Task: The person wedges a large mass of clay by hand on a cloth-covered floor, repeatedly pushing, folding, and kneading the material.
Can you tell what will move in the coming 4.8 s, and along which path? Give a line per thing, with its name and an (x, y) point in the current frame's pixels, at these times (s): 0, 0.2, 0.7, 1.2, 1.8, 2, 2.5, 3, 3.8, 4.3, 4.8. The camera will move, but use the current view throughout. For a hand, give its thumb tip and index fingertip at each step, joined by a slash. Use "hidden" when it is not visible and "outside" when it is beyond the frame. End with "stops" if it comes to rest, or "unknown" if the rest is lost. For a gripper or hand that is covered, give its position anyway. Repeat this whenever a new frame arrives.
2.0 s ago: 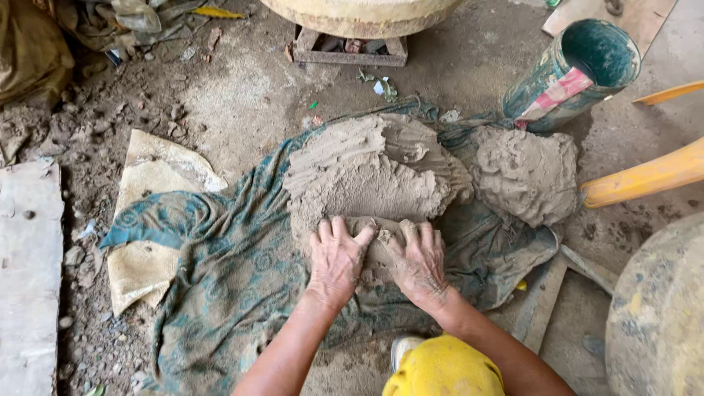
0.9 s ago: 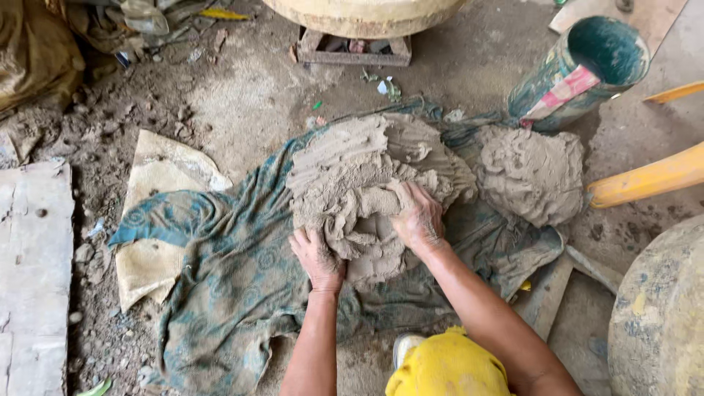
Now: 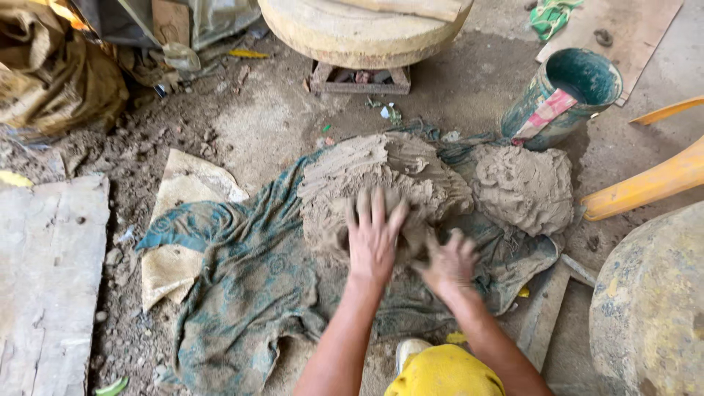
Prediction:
kneaded roll of grey clay: (398, 233) (390, 235) (377, 254) (368, 201) (376, 240) (373, 216) (370, 199) (372, 200) (372, 204) (366, 198) (375, 252)
left hand: (383, 233)/(402, 194) (372, 241)/(371, 201) (361, 277)/(343, 238) (347, 217)/(325, 183) (368, 264)/(344, 226) (347, 225)/(339, 199) (345, 214)/(335, 178) (346, 214)/(336, 178) (342, 214)/(338, 184) (336, 207)/(336, 178) (373, 281)/(352, 237)
right hand: (414, 262)/(423, 238) (434, 220)/(444, 210) (390, 268)/(399, 228) (399, 215)/(406, 172) (382, 258)/(398, 211) (381, 225)/(399, 189) (399, 215)/(410, 180) (393, 255)/(392, 246) (417, 204)/(460, 156) (370, 165)/(385, 140) (382, 268)/(395, 232)

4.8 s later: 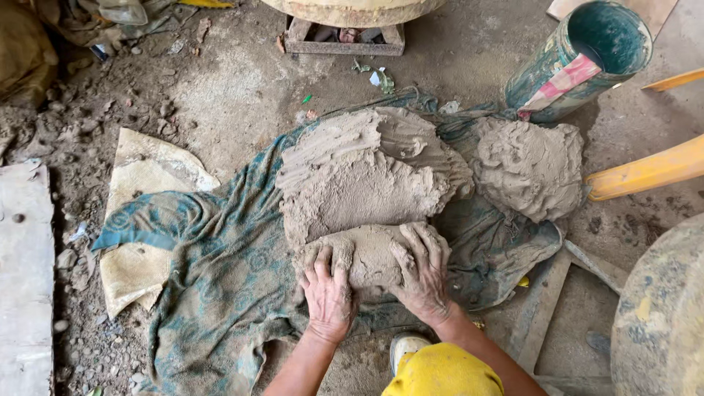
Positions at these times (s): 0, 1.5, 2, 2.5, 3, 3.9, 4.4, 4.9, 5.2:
kneaded roll of grey clay: (372, 256) (368, 207) (374, 267) (370, 213) (373, 262) (370, 229) (373, 241) (360, 237) (352, 235)
left hand: (369, 287)/(345, 240) (326, 212)/(332, 195) (353, 291)/(334, 244) (334, 217)/(336, 201) (363, 281)/(336, 232) (371, 253)/(346, 204) (342, 235)/(349, 214) (382, 278)/(335, 250) (335, 265)/(307, 240)
right hand: (379, 273)/(395, 237) (395, 213)/(398, 178) (391, 297)/(409, 244) (396, 224)/(395, 186) (383, 285)/(399, 234) (395, 244)/(388, 200) (387, 239)/(374, 213) (397, 224)/(378, 204) (395, 219)/(378, 200)

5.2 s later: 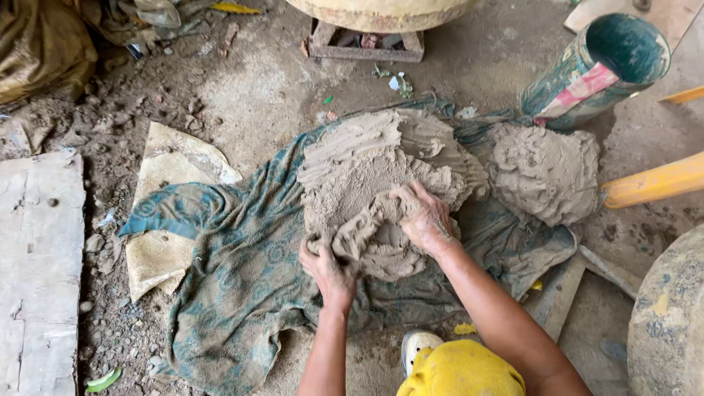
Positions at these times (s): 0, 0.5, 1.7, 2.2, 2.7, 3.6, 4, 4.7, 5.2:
kneaded roll of grey clay: (368, 229) (382, 290) (394, 247) (378, 195) (395, 248) (390, 248) (378, 251) (372, 259) (374, 258)
left hand: (350, 258)/(325, 232) (328, 289)/(313, 277) (378, 267)/(355, 216) (344, 209)/(334, 176) (397, 297)/(358, 228) (360, 278)/(356, 241) (343, 274)/(344, 238) (341, 263)/(329, 231) (341, 262)/(328, 228)
right hand: (410, 216)/(395, 196) (412, 294)/(411, 290) (407, 283)/(426, 207) (416, 199)/(417, 169) (398, 286)/(432, 223) (422, 262)/(431, 227) (417, 260)/(419, 252) (384, 264)/(366, 251) (391, 254)/(373, 261)

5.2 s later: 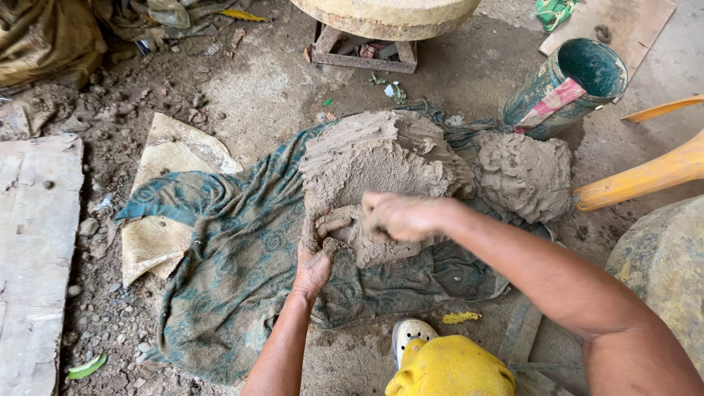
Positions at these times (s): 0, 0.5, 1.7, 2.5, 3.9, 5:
kneaded roll of grey clay: (372, 236) (367, 234) (385, 211) (389, 205) (380, 202) (387, 252)
left hand: (340, 241)/(329, 209) (343, 238)/(331, 206) (359, 198)/(370, 179) (364, 191)/(376, 179) (360, 221)/(332, 188) (364, 257)/(337, 240)
right hand: (388, 231)/(371, 239) (399, 230)/(395, 221) (408, 198)/(399, 169) (404, 209)/(405, 179) (406, 213)/(421, 178) (427, 256)/(434, 241)

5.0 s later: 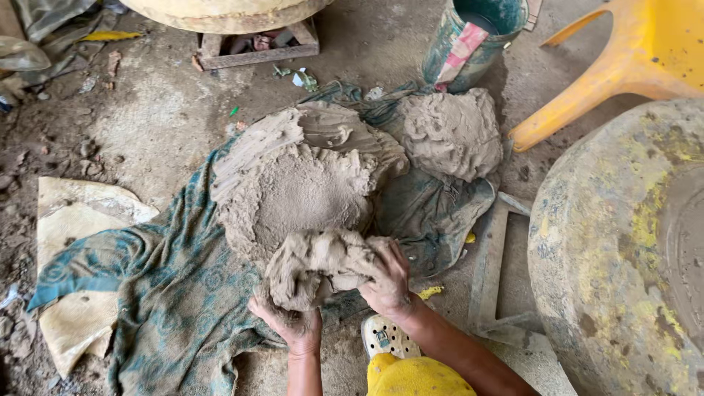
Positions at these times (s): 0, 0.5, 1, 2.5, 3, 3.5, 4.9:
kneaded roll of grey clay: (324, 264) (542, 86) (451, 116) stops
ragged chunk of grey clay: hidden hidden hidden hidden (378, 189) (387, 184) (397, 169)
left hand: (292, 285)/(263, 273) (366, 77)/(432, 30) (312, 247)/(289, 210) (250, 251)/(204, 254) (247, 217)/(221, 217) (271, 226)/(207, 229) (274, 235)/(208, 226)
right hand: (357, 264)/(356, 250) (506, 144)/(534, 114) (436, 178)/(446, 157) (358, 182)/(364, 126) (372, 142)/(367, 119) (384, 140)/(376, 133) (386, 166)/(375, 149)

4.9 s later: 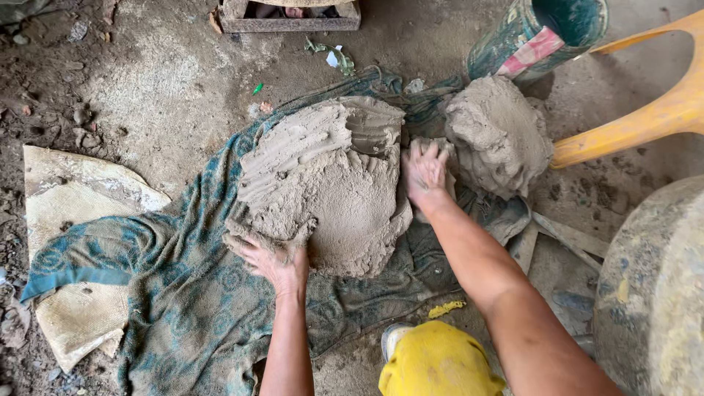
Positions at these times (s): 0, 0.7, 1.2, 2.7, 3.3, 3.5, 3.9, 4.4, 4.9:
ragged chunk of grey clay: (431, 174) (438, 207) (431, 210) (350, 211) (337, 163) (343, 231) (335, 205) (337, 218) (327, 184)
left hand: (303, 240)/(234, 227) (301, 236)/(228, 219) (356, 308)/(345, 290) (356, 243)/(298, 177) (326, 201)/(294, 164) (357, 279)/(305, 223) (313, 224)/(288, 198) (357, 272)/(295, 235) (326, 217)/(289, 198)
right hand: (420, 170)/(410, 149) (422, 227)/(436, 200) (421, 199)/(427, 166) (371, 256)/(383, 179) (362, 171)/(359, 137) (376, 280)/(377, 200) (378, 227)/(374, 182) (378, 259)/(377, 190) (354, 201)/(369, 155)

